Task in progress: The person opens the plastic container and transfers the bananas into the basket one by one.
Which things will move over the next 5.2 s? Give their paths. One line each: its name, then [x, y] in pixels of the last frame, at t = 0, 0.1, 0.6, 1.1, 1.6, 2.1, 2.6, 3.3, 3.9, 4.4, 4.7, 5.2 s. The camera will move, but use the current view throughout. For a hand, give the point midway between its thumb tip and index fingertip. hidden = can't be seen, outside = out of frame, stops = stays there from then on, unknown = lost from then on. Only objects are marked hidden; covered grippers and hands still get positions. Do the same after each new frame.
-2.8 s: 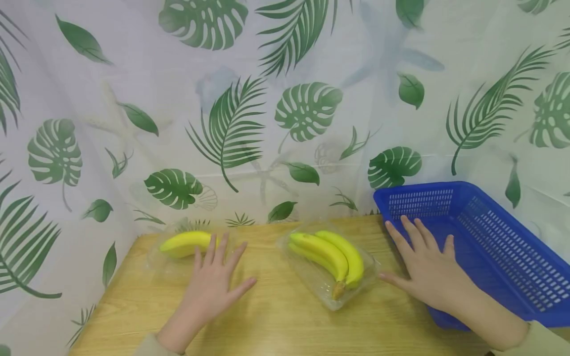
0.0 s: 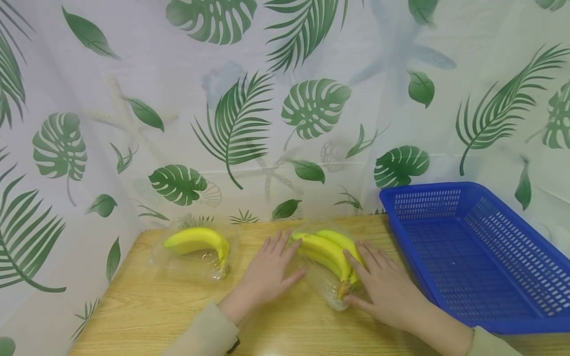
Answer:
clear plastic container with two bananas: [329, 264] [328, 265] [325, 265] [322, 267] [316, 269] [309, 272] [303, 276] stops
left hand: [310, 248] [309, 249] [304, 256] [299, 263] [294, 272] [290, 277] [284, 268] [282, 279] [285, 287] [285, 286] [285, 286] [297, 284]
right hand: [348, 266] [347, 266] [343, 264] [343, 263] [341, 265] [337, 268] [330, 275] [334, 272] [338, 272] [339, 273] [340, 272] [348, 269]

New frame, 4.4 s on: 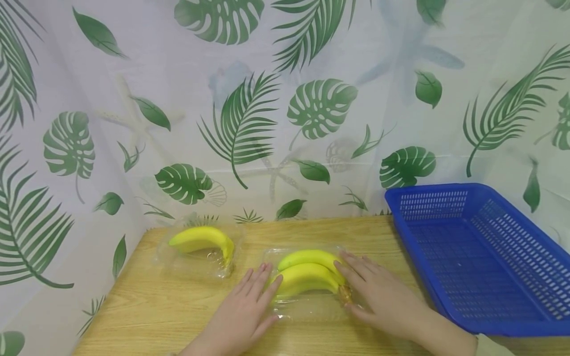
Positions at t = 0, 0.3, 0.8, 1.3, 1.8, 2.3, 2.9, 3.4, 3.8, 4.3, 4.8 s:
left hand: [289, 286] [289, 285] [302, 284] [319, 281] [334, 283] [346, 288] [355, 291] [359, 290] stops
right hand: [344, 274] [345, 273] [353, 269] [364, 269] [369, 275] [371, 278] [370, 283] [369, 287] [367, 293] [369, 295] [366, 297]

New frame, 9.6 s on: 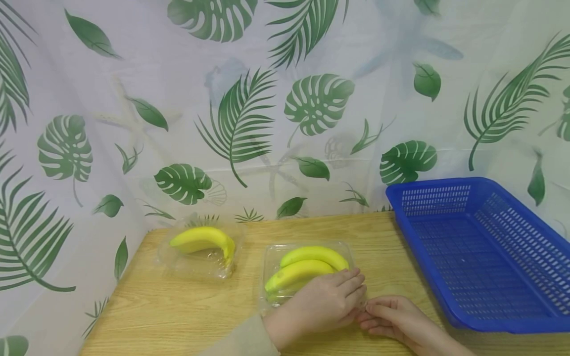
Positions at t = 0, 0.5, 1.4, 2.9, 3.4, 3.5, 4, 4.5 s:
left hand: [365, 288] [364, 285] [361, 286] [317, 272] [306, 267] [304, 267] [293, 273] [288, 277]
right hand: [364, 298] [364, 295] [359, 302] [334, 313] [320, 318] [317, 318] [308, 317] [301, 313]

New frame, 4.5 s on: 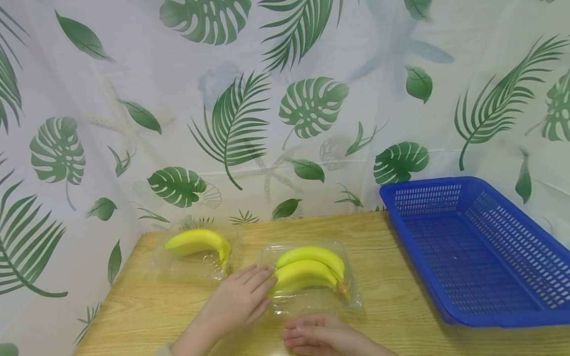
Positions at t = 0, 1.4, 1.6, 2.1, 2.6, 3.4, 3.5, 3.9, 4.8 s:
left hand: [284, 279] [279, 290] [280, 293] [279, 292] stops
right hand: [299, 315] [288, 307] [286, 306] [285, 305] [284, 304] [280, 304] stops

